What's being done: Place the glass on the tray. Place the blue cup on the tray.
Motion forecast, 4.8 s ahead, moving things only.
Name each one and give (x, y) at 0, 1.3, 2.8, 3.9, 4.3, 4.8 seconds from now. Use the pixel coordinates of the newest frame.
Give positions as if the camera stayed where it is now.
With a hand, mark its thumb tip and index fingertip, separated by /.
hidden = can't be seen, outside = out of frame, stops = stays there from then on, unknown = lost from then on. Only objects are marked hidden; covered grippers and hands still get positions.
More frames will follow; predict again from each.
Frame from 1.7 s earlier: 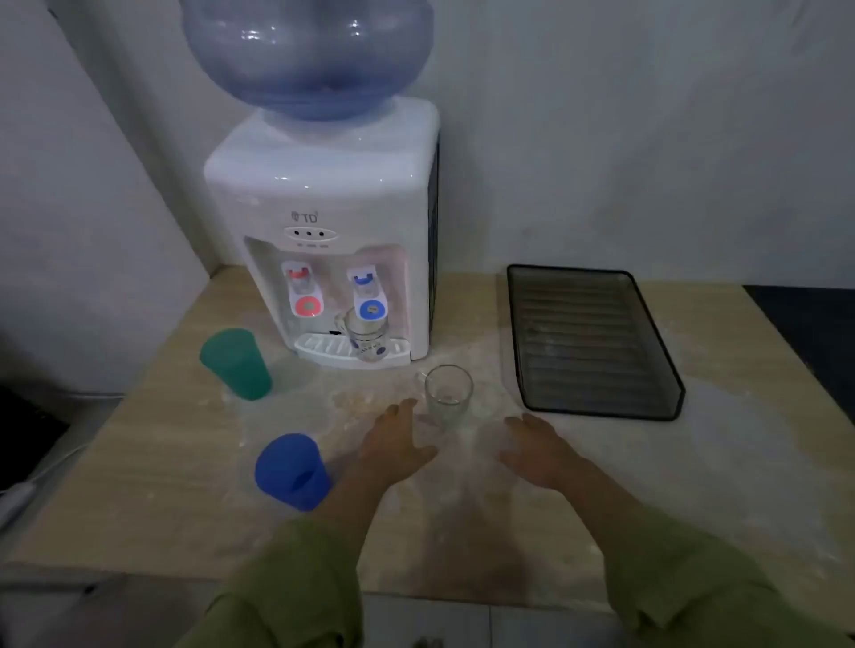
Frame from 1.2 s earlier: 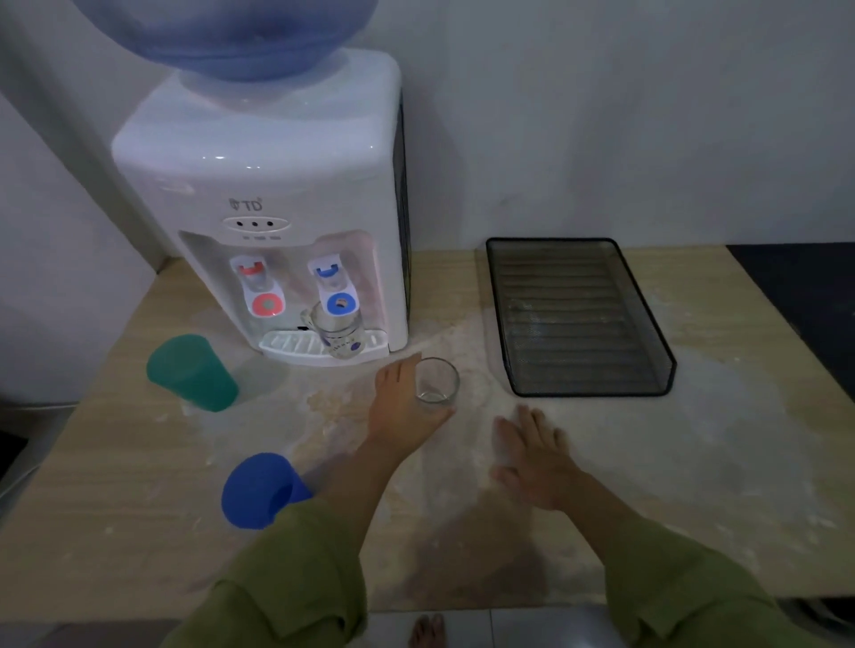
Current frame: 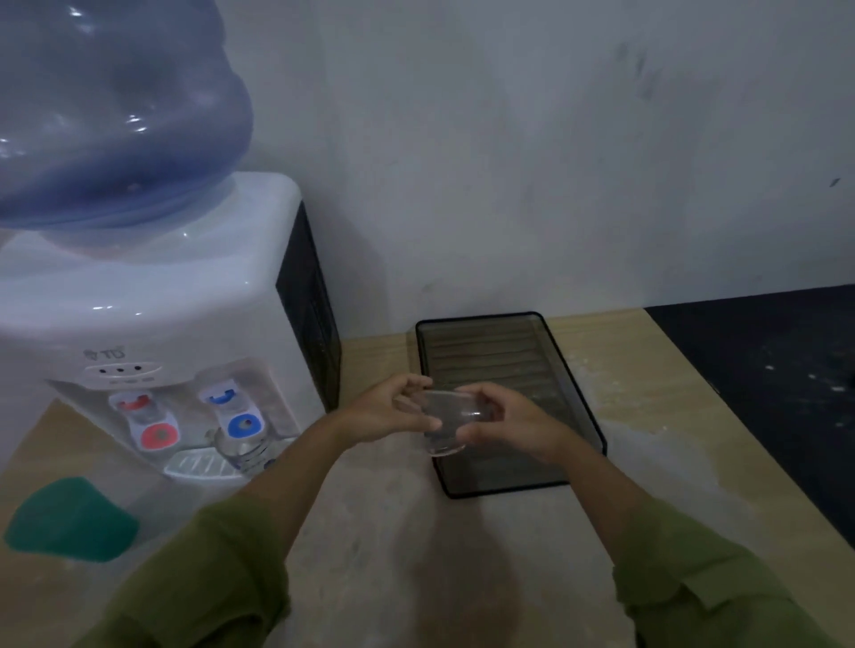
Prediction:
clear glass mug: (452, 420) (514, 325) stops
blue plastic cup: outside outside outside outside (261, 555) (392, 437)
left hand: (439, 424)/(431, 385) (534, 346)/(512, 321) (400, 436)/(383, 407) (113, 593)/(124, 593) (230, 545)/(239, 536) (349, 436)/(357, 431)
right hand: (457, 440)/(454, 398) (559, 379)/(559, 345) (446, 434)/(439, 402) outside/(140, 621) (234, 601)/(262, 509) (386, 465)/(400, 426)

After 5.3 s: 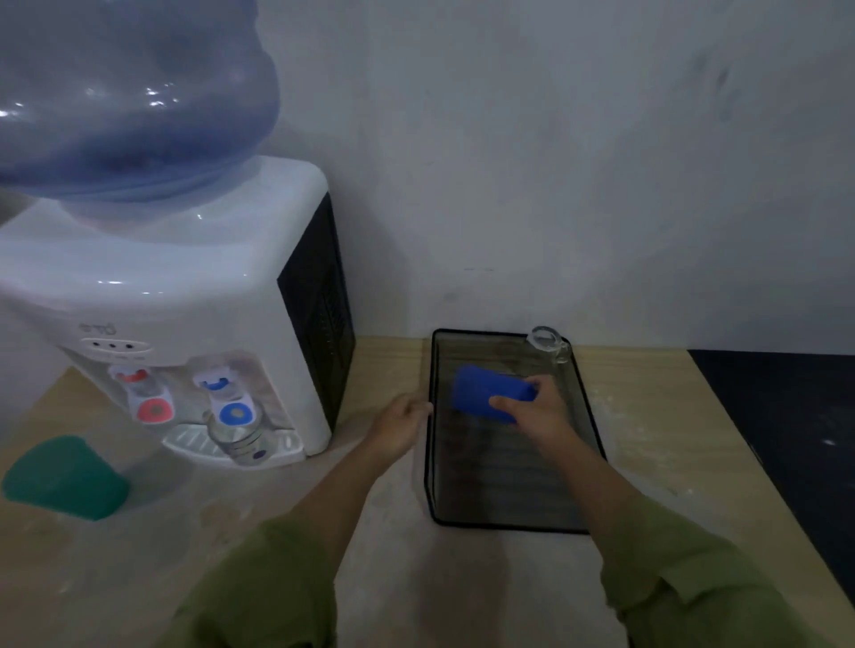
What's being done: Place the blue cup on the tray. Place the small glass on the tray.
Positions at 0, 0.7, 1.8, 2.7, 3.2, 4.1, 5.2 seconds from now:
blue plastic cup: (492, 394) (478, 355) stops
small glass mug with blue print: (242, 437) (242, 437) (242, 437) (243, 450) (329, 479) (563, 407) (547, 391)
left hand: (428, 403)/(424, 401) (435, 439)/(436, 397) (289, 482)/(284, 473) (269, 458)/(227, 434) (313, 463)/(312, 460) (460, 458)/(440, 403) (458, 463)/(441, 404)
right hand: (489, 400)/(517, 385) (481, 353)/(491, 326) (373, 471)/(373, 444) (315, 521)/(348, 457) (310, 518)/(338, 460) (549, 423)/(572, 387) (534, 403)/(558, 362)

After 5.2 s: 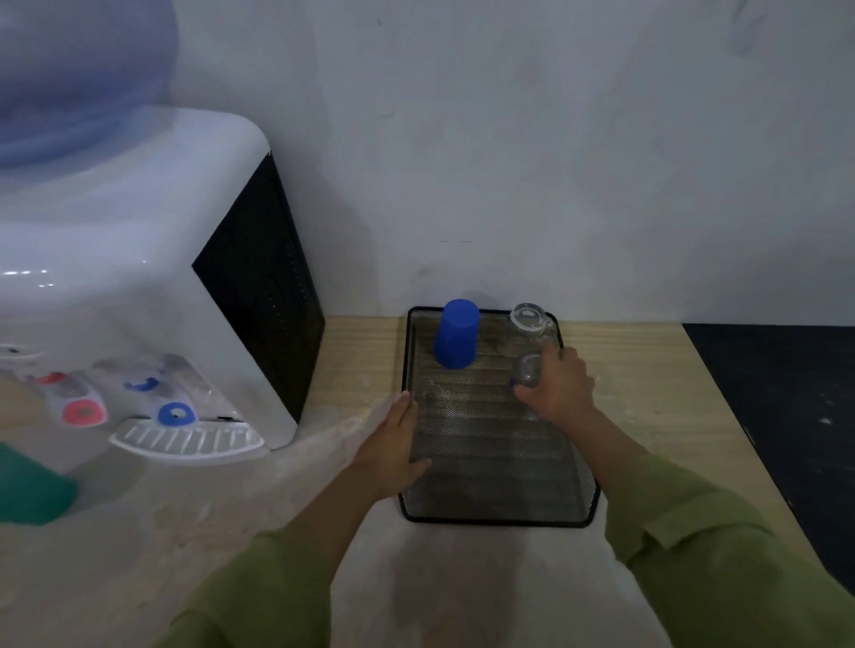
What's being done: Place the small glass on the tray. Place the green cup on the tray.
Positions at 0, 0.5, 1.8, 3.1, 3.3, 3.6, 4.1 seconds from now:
green plastic cup: (31, 488) (31, 488) (223, 484) (444, 373) (452, 367) (446, 378) (457, 386)
left hand: (431, 457)/(413, 392) (268, 489)/(266, 461) (193, 494)/(150, 447) (472, 426)/(443, 383) (486, 409)/(449, 368) (481, 417)/(440, 376) (480, 429)/(442, 377)
right hand: (514, 390)/(542, 344) (361, 449)/(373, 415) (219, 556)/(253, 467) (529, 432)/(552, 403) (539, 466)/(571, 414) (536, 481)/(571, 421) (536, 481)/(570, 421)

